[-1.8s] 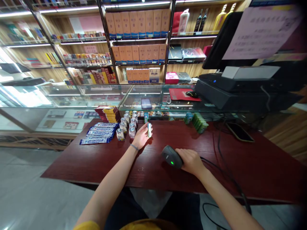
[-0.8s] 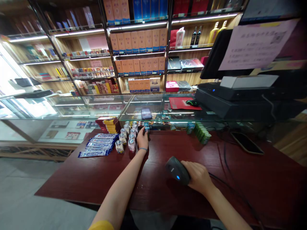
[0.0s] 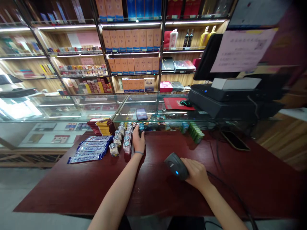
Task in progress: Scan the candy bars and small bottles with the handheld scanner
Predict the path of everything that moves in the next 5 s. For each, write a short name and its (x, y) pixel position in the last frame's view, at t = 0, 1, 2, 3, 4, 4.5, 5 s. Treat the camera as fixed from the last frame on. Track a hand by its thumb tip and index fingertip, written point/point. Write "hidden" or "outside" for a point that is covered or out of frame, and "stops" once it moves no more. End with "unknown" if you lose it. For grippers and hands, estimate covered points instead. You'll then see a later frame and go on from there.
gray handheld barcode scanner: (177, 167) (208, 148) (176, 168) (174, 172) (175, 170) (186, 160) (207, 150)
small blue candy pack: (184, 129) (186, 127) (146, 144) (143, 140) (141, 134) stops
left hand: (144, 132)/(139, 125) (187, 129)/(186, 124) (145, 140)/(145, 135) (143, 138)/(141, 134) (141, 134)/(138, 128) (143, 134)/(139, 127) (180, 130)/(181, 124)
right hand: (185, 168)/(179, 159) (212, 153)/(212, 149) (184, 170)/(180, 161) (180, 171)/(176, 164) (181, 169)/(177, 162) (194, 164)/(190, 156) (212, 154)/(214, 150)

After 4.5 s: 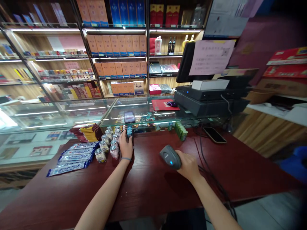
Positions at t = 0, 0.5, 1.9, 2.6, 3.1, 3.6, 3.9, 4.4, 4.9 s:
gray handheld barcode scanner: (171, 157) (189, 146) (177, 155) (160, 174) (161, 173) (162, 173) (163, 170) (191, 157) (216, 163)
small blue candy pack: (171, 127) (171, 127) (147, 142) (132, 148) (131, 142) stops
left hand: (131, 137)/(127, 130) (166, 129)/(166, 124) (145, 138)/(144, 133) (129, 144)/(130, 138) (132, 141)/(129, 137) (129, 138)/(127, 134) (130, 139)/(126, 133) (160, 136)/(155, 127) (187, 136)/(187, 129)
right hand: (178, 160)/(174, 153) (193, 149)/(195, 145) (180, 157)/(181, 150) (167, 172)/(161, 166) (168, 171)/(163, 164) (168, 171)/(163, 164) (169, 169)/(164, 162) (199, 163)/(195, 155) (224, 169)/(222, 161)

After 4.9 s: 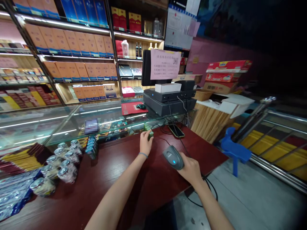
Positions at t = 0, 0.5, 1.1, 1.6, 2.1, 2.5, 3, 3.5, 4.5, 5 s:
gray handheld barcode scanner: (174, 158) (169, 154) (129, 165) (126, 178) (130, 172) (135, 165) (137, 164) (138, 162) (166, 145) (159, 150)
small green candy pack: (151, 135) (150, 137) (107, 156) (104, 156) (108, 156) (108, 142) (105, 139) stops
small green candy pack: hidden hidden (149, 134) (149, 134) (149, 134) (149, 134) (149, 134) (149, 134) (149, 134) (135, 142)
left hand: (152, 138)/(152, 131) (151, 139)/(150, 136) (104, 152)/(105, 147) (100, 154)/(101, 148) (106, 154)/(103, 147) (111, 141)/(106, 138) (107, 136)/(103, 134) (108, 137)/(101, 134) (150, 138)/(150, 131) (133, 141)/(130, 135)
right hand: (179, 162)/(177, 155) (174, 158)/(173, 152) (136, 167)/(132, 160) (134, 178)/(128, 171) (137, 172)/(133, 165) (143, 166)/(137, 160) (143, 164)/(139, 158) (143, 162)/(140, 156) (165, 147)/(170, 144) (159, 151)/(163, 146)

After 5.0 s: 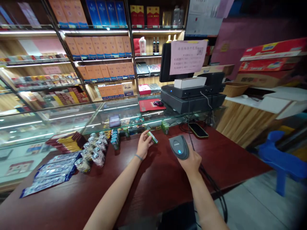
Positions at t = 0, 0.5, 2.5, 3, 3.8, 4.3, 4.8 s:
gray handheld barcode scanner: (179, 148) (152, 168) (156, 163) (164, 152) (180, 144) (179, 144) (189, 144)
small green candy pack: (153, 137) (130, 146) (125, 132) stops
left hand: (151, 136)/(148, 131) (129, 144)/(128, 139) (131, 134)/(122, 129) (138, 134)/(135, 128) (167, 133)/(169, 126) (169, 133)/(170, 132) (174, 138)/(177, 131)
right hand: (179, 149)/(184, 144) (159, 167)/(154, 159) (162, 163)/(157, 156) (170, 154)/(168, 148) (183, 145)/(184, 142) (182, 147)/(184, 143) (188, 146)/(192, 142)

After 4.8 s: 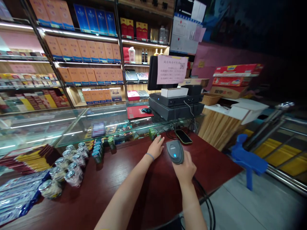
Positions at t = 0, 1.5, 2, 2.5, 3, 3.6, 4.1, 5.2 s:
gray handheld barcode scanner: (175, 152) (135, 174) (135, 179) (146, 168) (147, 168) (159, 155) (180, 152) (163, 155)
small green candy pack: hidden (111, 158) (111, 158) (111, 150) (110, 144) (111, 145) stops
small green candy pack: hidden (151, 136) (151, 136) (151, 136) (151, 136) (151, 136) (151, 136) (133, 145)
left hand: (162, 146)/(164, 138) (109, 148)/(112, 148) (108, 148)/(112, 146) (115, 149)/(109, 146) (113, 145)/(108, 143) (121, 146)/(116, 140) (154, 139)/(149, 130) (131, 143)/(131, 138)
right hand: (175, 154)/(178, 150) (143, 177)/(138, 166) (142, 180)/(138, 172) (151, 171)/(148, 163) (153, 170)/(149, 162) (162, 159)/(162, 153) (183, 157)/(184, 152) (167, 159)/(167, 152)

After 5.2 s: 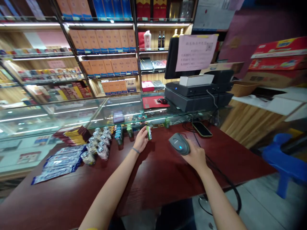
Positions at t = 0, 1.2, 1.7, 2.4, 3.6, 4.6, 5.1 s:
gray handheld barcode scanner: (179, 144) (151, 160) (154, 158) (155, 159) (192, 143) (167, 153) (146, 167)
small green candy pack: (149, 133) (130, 140) (129, 137) (130, 135) (130, 134) (130, 134) hidden
small green candy pack: (167, 123) (167, 123) (167, 123) (167, 123) (167, 123) (139, 141) (128, 145)
left hand: (148, 131)/(147, 127) (129, 138)/(126, 132) (130, 138)/(129, 132) (129, 136)/(127, 129) (169, 126)/(169, 119) (137, 139)/(139, 133) (127, 142)/(128, 137)
right hand: (183, 149)/(183, 141) (156, 163)/(154, 156) (160, 161)/(157, 154) (160, 161)/(157, 154) (195, 147)/(197, 142) (173, 156)/(170, 150) (154, 169)/(149, 161)

